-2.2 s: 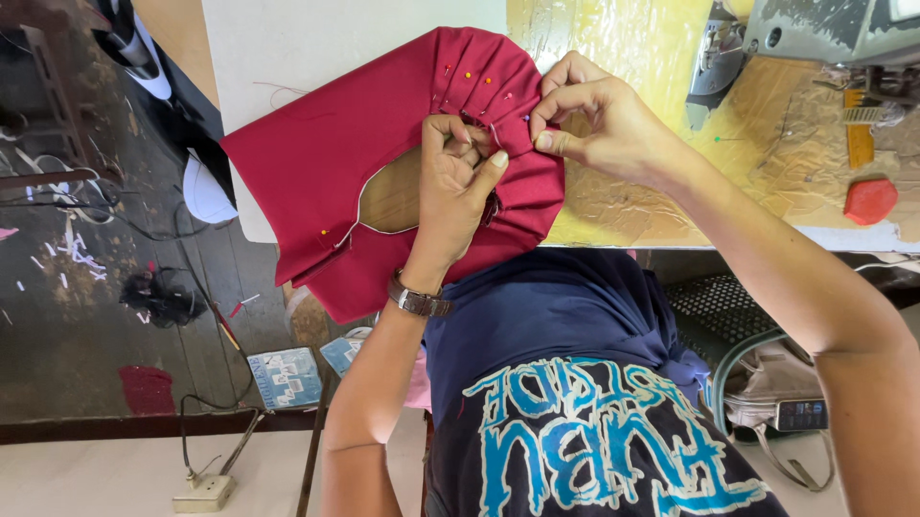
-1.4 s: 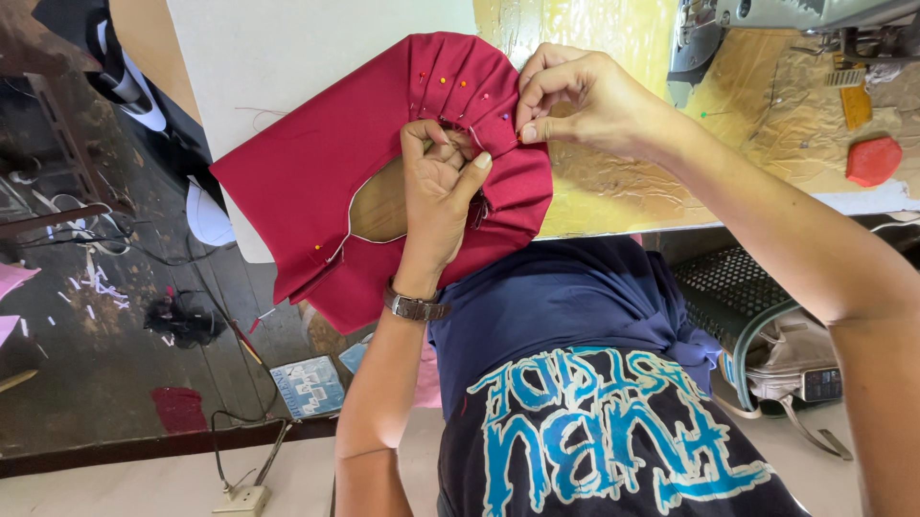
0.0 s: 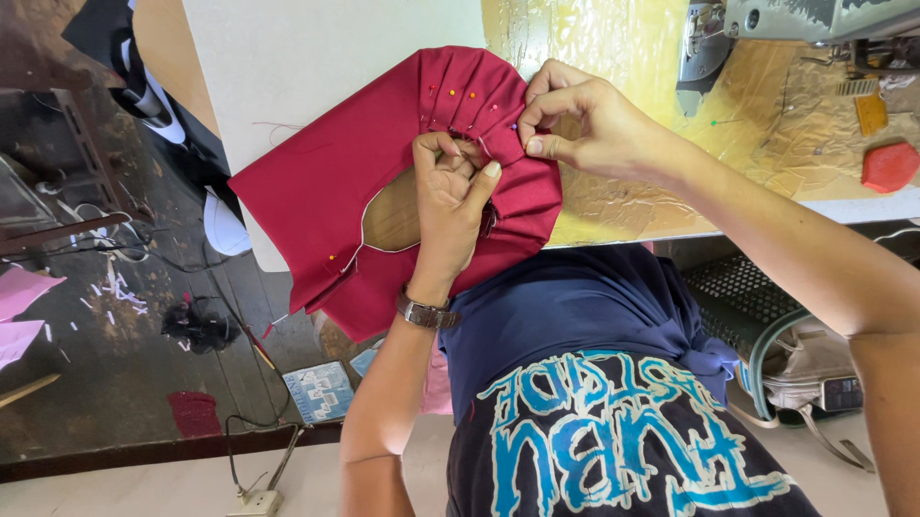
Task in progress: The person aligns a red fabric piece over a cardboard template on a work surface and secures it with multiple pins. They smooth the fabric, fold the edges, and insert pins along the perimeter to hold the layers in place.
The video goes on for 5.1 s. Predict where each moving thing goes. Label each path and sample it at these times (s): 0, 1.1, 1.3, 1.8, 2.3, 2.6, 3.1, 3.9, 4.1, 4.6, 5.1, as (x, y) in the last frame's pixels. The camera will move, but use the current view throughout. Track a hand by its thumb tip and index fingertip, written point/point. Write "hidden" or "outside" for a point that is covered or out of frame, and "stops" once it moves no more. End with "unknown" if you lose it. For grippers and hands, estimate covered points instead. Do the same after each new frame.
left hand: (493, 167)/(457, 156) (516, 215)/(478, 173) (514, 199)/(476, 175) (512, 208)/(471, 171) (506, 196)/(464, 156) (505, 196)/(466, 163) (502, 192)/(467, 160) (498, 189)/(457, 151) (498, 190)/(463, 148) (500, 192)/(466, 151) (494, 192)/(478, 165)
right hand: (518, 150)/(522, 149) (533, 185)/(533, 158) (525, 173)/(525, 142) (501, 168)/(509, 133) (509, 172)/(505, 133) (508, 146)/(502, 126) (503, 140)/(503, 138) (483, 148)/(488, 134) (486, 151)/(485, 134) (502, 135)/(490, 124) (495, 132)/(492, 126)

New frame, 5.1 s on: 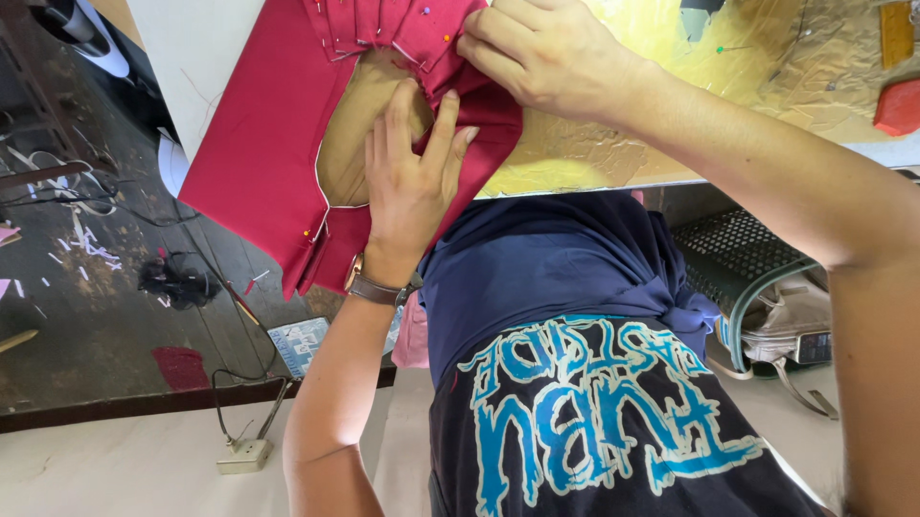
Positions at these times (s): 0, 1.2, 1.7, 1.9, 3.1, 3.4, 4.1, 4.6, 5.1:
red pleated fabric wrapped over a cardboard template: (351, 136) (473, 114) (492, 139) (502, 148) (535, 156) (517, 145) (500, 150) (503, 141) (497, 139)
left hand: (471, 126)/(452, 93) (354, 59)/(330, 22) (383, 32)/(360, 25) (412, 62)/(399, 2) (503, 92)/(471, 51) (487, 52)/outside (513, 97)/(506, 39) (520, 98)/(504, 41) (539, 98)/(500, 41)
right hand: (471, 52)/(468, 45) (527, 3)/outside (545, 12)/outside (561, 44)/outside (535, 69)/(582, 46) (524, 42)/(598, 27) (515, 24)/(565, 6) (529, 23)/(540, 17) (539, 42)/(548, 4)

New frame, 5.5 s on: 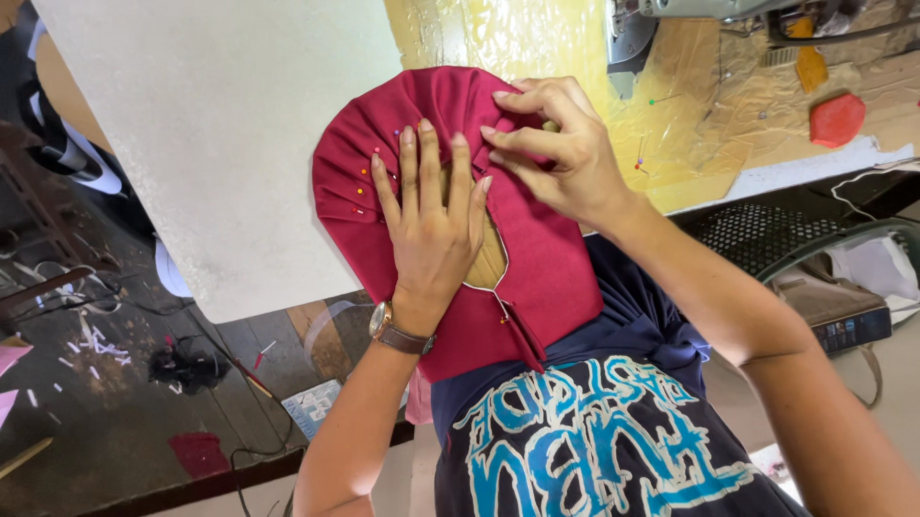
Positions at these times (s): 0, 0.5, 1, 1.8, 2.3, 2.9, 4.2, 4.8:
red pleated fabric wrapped over a cardboard template: (459, 221) (457, 218) (455, 219) (455, 226) (462, 223) (434, 219) (405, 217) (405, 217)
sewing pin with a pale head: hidden hidden hidden hidden hidden hidden (698, 98) (545, 153)
left hand: (490, 179)/(462, 142) (493, 182)/(479, 147) (478, 182)/(478, 154) (491, 183)/(466, 150) (493, 180)/(471, 157) (472, 183)/(470, 160) (454, 178)/(466, 170) (458, 180)/(464, 170)
right hand: (485, 155)/(487, 141) (486, 144)/(488, 141) (499, 135)/(505, 95) (490, 131)/(469, 121) (486, 142)/(449, 111) (525, 145)/(517, 108) (694, 93)/(700, 86) (550, 147)/(546, 147)

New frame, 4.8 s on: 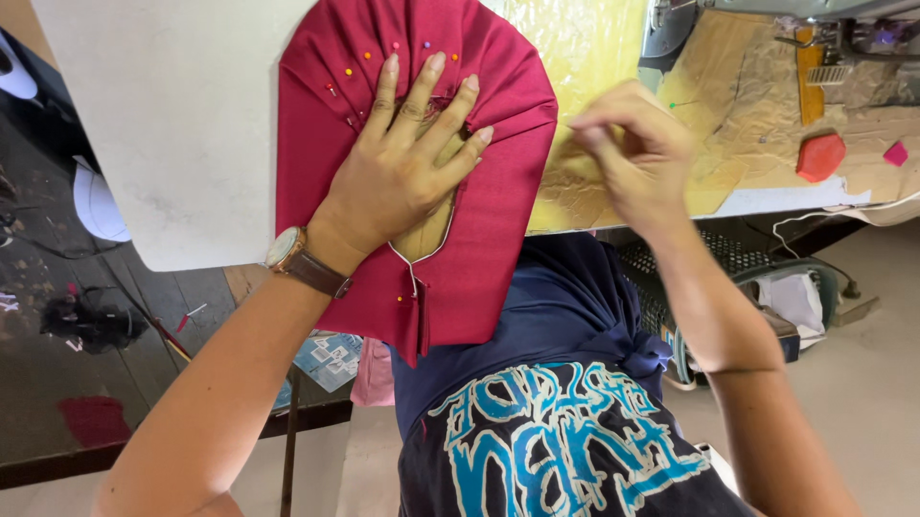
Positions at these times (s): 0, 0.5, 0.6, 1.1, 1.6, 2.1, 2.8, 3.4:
sewing pin with a pale head: (572, 129) (499, 123) (506, 125) hidden hidden hidden hidden hidden
right hand: (580, 123)/(574, 124) (513, 115)/(517, 117) (524, 102)/(527, 104) (590, 64)/(590, 35) (547, 21)/(542, 44) (483, 72)/(477, 26) (468, 68)/(474, 54) (469, 89)/(476, 71)

